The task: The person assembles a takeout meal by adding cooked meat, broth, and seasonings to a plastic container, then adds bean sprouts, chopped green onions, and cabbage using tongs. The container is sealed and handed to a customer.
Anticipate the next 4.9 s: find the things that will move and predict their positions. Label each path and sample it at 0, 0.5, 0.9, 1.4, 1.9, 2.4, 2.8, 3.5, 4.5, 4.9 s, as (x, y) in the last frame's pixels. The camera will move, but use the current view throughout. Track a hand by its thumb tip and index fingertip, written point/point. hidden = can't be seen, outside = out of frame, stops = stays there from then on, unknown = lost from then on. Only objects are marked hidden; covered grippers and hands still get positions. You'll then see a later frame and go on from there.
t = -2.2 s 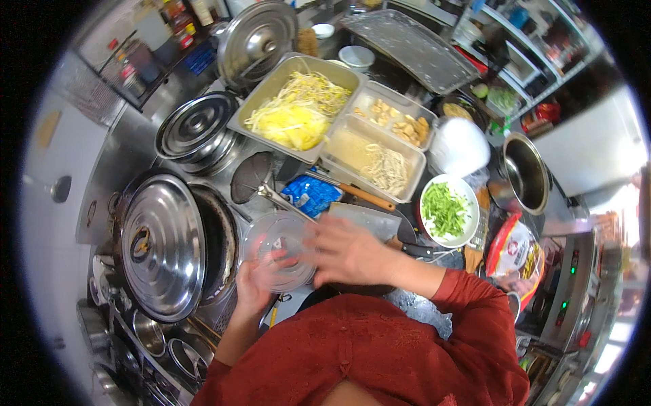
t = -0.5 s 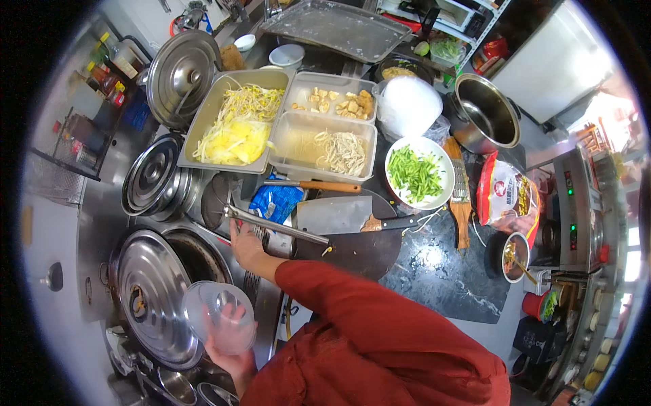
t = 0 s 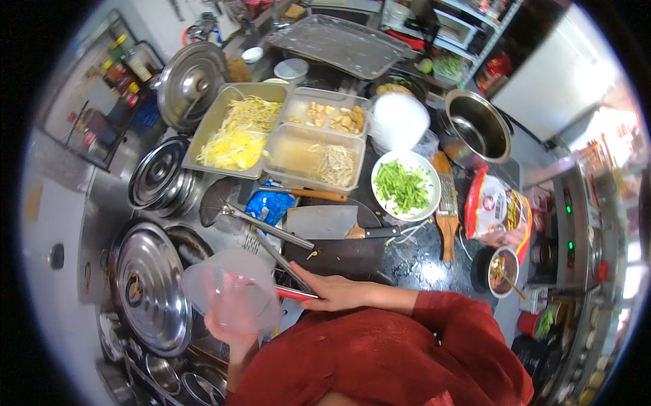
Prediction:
clear round plastic takeout container: (232, 294) (262, 273) (184, 229) (194, 225) (184, 171) (204, 129) (221, 109) (222, 117) (214, 125) (216, 124)
metal tongs with red grips: (284, 274) (261, 177) (275, 96) (280, 97) (276, 91) (266, 59) (255, 87) (259, 93) (280, 67) (249, 87)
bunch of bean sprouts: hidden hidden hidden (247, 110) (242, 107) (223, 74) (213, 103) (229, 126) (219, 132) (224, 132)
left hand: (204, 311)/(211, 271) (205, 274)/(221, 232) (160, 248)/(170, 218) (174, 240)/(184, 218) (159, 193)/(173, 180) (185, 134)/(191, 143) (197, 119)/(208, 123) (195, 129)/(212, 120) (187, 138)/(205, 127) (188, 136)/(208, 126)
right hand: (301, 309)/(290, 259) (277, 254)/(276, 189) (285, 105)/(291, 88) (288, 101)/(289, 91) (287, 96)/(289, 86) (286, 67)/(291, 53) (274, 96)/(279, 79) (280, 93)/(284, 75) (306, 73)/(300, 57) (276, 86)/(268, 66)

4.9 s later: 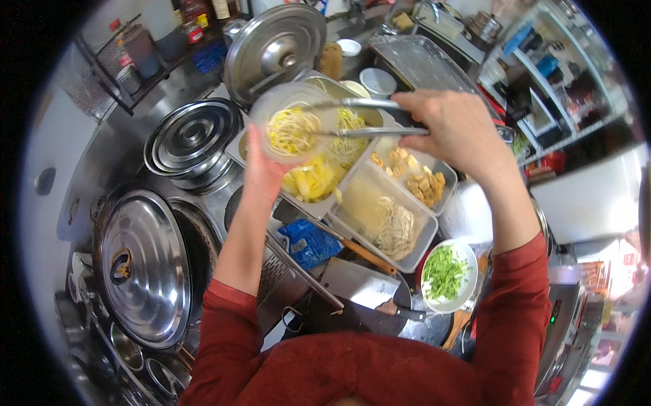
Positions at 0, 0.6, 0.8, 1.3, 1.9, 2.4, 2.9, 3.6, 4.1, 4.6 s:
clear round plastic takeout container: (292, 124) (356, 224) (377, 252) (392, 273) (434, 278) (420, 277) (395, 284) (340, 277) (255, 258) (265, 235)
metal tongs with red grips: (368, 117) (467, 301) (462, 298) (464, 299) (483, 309) (481, 309) (473, 296) (444, 240) (360, 148) (363, 143)
bunch of bean sprouts: (292, 131) (345, 219) (364, 246) (378, 261) (412, 281) (400, 278) (372, 286) (325, 282) (256, 271) (262, 248)
bunch of chopped green onions: hidden hidden (439, 270) (443, 275) (422, 268) (410, 266) (384, 274) (336, 269) (257, 253) (268, 231)
left hand: (252, 124)/(278, 118) (315, 217)/(345, 208) (342, 243)/(367, 237) (373, 265)/(380, 251) (412, 269)/(415, 255) (401, 264)/(408, 253) (372, 274)/(382, 264) (297, 274)/(321, 258) (212, 269)/(235, 248) (218, 245)/(241, 223)
right hand: (404, 139)/(406, 106) (463, 327)/(487, 304) (457, 317)/(473, 309) (461, 315)/(471, 302) (487, 338)/(497, 318) (489, 334)/(501, 312) (472, 313)/(481, 300) (475, 281)/(484, 244) (396, 153)/(392, 133) (396, 171)/(398, 119)

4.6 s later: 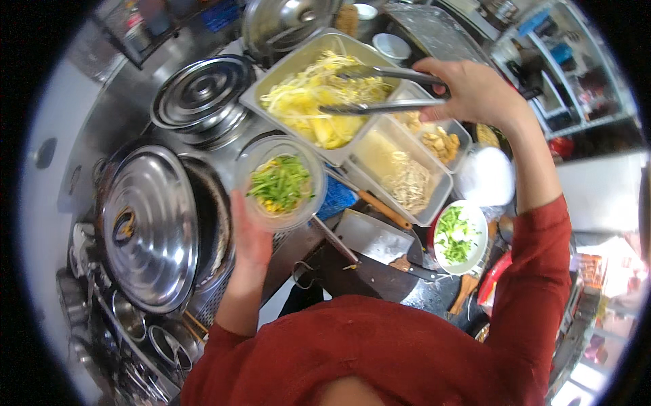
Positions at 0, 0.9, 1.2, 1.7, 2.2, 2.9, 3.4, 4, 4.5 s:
clear round plastic takeout container: (280, 183) (261, 125) (284, 97) (300, 105) (274, 106) (269, 122) (285, 123) stops
metal tongs with red grips: (388, 90) (372, 54) (360, 82) (363, 83) (387, 61) (380, 91) (350, 106) (372, 91) (372, 116)
bunch of bean sprouts: (274, 200) (260, 148) hidden hidden hidden hidden hidden hidden hidden
bunch of chopped green onions: (281, 182) (265, 128) (286, 103) (283, 121) (289, 120) (296, 117) hidden hidden hidden
bunch of yellow cabbage strips: (310, 110) (294, 18) (272, 53) (299, 104) (273, 108) (264, 124) (278, 130) stops
pale yellow cabbage piece: hidden hidden hidden hidden hidden (288, 75) (292, 111) (271, 89) (293, 108)
left hand: (230, 192)/(254, 172) (222, 137)/(246, 125) (242, 105)/(268, 99) (253, 106)/(279, 98) (223, 118)/(258, 106) (222, 135)/(247, 117) (244, 133)/(266, 123) (240, 131)/(267, 118) (239, 127)/(268, 115)
right hand: (420, 118)/(421, 71) (410, 94)/(413, 66) (397, 116)/(400, 82) (396, 109)/(392, 78) (423, 87)/(416, 55) (426, 126)/(421, 89) (382, 128)/(387, 104) (420, 124)/(416, 88) (417, 149)/(416, 113)

